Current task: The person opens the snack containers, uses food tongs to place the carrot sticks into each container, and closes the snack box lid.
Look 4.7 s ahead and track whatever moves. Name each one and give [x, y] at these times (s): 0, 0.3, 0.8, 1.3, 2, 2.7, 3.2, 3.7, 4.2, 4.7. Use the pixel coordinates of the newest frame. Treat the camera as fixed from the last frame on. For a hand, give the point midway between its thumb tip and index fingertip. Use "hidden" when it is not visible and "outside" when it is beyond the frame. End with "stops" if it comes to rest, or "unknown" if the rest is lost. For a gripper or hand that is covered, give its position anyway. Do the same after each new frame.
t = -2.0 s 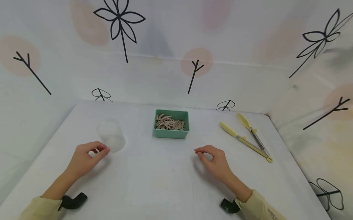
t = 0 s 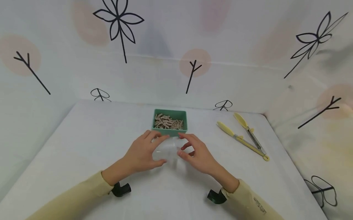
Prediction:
clear round lid: [178, 147] [179, 147] [182, 146] [182, 146] [183, 149] [183, 151] [184, 151] [184, 151] [183, 151] [188, 149]
left hand: [172, 149] [176, 149] [182, 149] [179, 148] [179, 150] [181, 153] [180, 154] [181, 154] [180, 154] [177, 151]
right hand: [182, 143] [182, 142] [187, 138] [185, 140] [187, 147] [188, 146] [188, 148] [188, 151] [188, 147] [193, 147]

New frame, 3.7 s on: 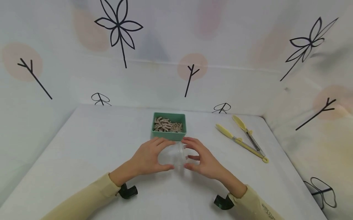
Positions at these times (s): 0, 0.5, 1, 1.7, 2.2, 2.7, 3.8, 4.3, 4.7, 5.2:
clear plastic jar: [168, 155] [168, 155] [166, 153] [156, 148] [147, 148] [141, 145] [138, 143] stops
clear round lid: [183, 153] [182, 153] [187, 151] [200, 153] [207, 155] stops
left hand: [179, 156] [179, 156] [176, 153] [163, 146] [153, 142] [145, 142] [144, 137] [145, 135] stops
right hand: [187, 153] [187, 149] [192, 149] [205, 152] [213, 155] [215, 155] [250, 134] [247, 134] stops

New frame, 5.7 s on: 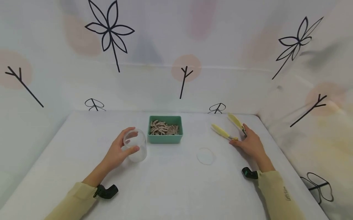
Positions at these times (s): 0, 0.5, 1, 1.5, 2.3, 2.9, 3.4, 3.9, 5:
yellow food tongs: [239, 136] [227, 127] [206, 121] [187, 125] [184, 124] [182, 122] [182, 123] [180, 125] [188, 116]
bunch of beige snack sticks: hidden hidden hidden hidden hidden hidden hidden [154, 125] [158, 115]
right hand: [243, 133] [229, 129] [210, 125] [191, 126] [188, 126] [184, 121] [184, 123] [184, 128] [193, 118]

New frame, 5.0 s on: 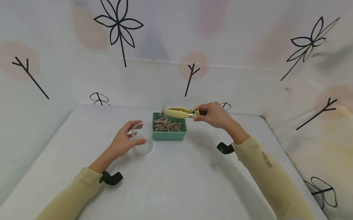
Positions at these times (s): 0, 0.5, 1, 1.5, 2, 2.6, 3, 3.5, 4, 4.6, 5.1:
yellow food tongs: [194, 114] [178, 117] [174, 125] [175, 125] [183, 124] [190, 126] [192, 126] [191, 124] [187, 122] [188, 123] [191, 121]
bunch of beige snack sticks: [163, 112] [144, 118] [139, 127] [144, 148] stops
right hand: [199, 117] [183, 120] [179, 129] [179, 130] [187, 128] [194, 127] [196, 127] [194, 124] [190, 122] [192, 127] [197, 124]

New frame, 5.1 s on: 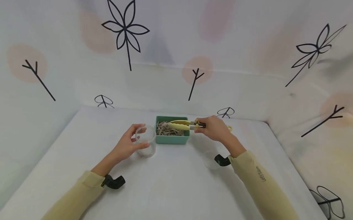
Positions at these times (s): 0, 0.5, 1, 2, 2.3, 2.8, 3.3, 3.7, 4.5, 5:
yellow food tongs: [195, 125] [198, 126] [195, 121] [174, 123] [174, 122] [172, 122] [192, 120] [193, 126] [192, 127] [194, 122]
bunch of beige snack sticks: [166, 125] [168, 123] [163, 118] [140, 133] [140, 133] hidden hidden hidden hidden hidden
right hand: [200, 128] [204, 128] [200, 124] [180, 127] [179, 125] [177, 124] [194, 122] [195, 128] [195, 130] [201, 127]

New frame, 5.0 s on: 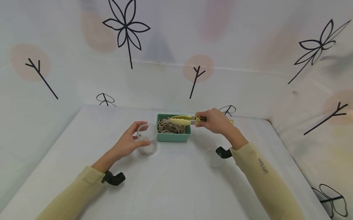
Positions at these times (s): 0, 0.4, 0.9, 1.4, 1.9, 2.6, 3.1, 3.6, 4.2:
yellow food tongs: [195, 120] [196, 118] [193, 113] [188, 113] [179, 121] [177, 129] [178, 129] [191, 123] [192, 124]
bunch of beige snack sticks: [168, 121] [167, 116] [163, 110] [157, 111] [144, 117] [144, 128] [148, 147] hidden hidden
right hand: [202, 125] [202, 121] [198, 116] [193, 117] [184, 124] [182, 133] [183, 133] [195, 124] [193, 123]

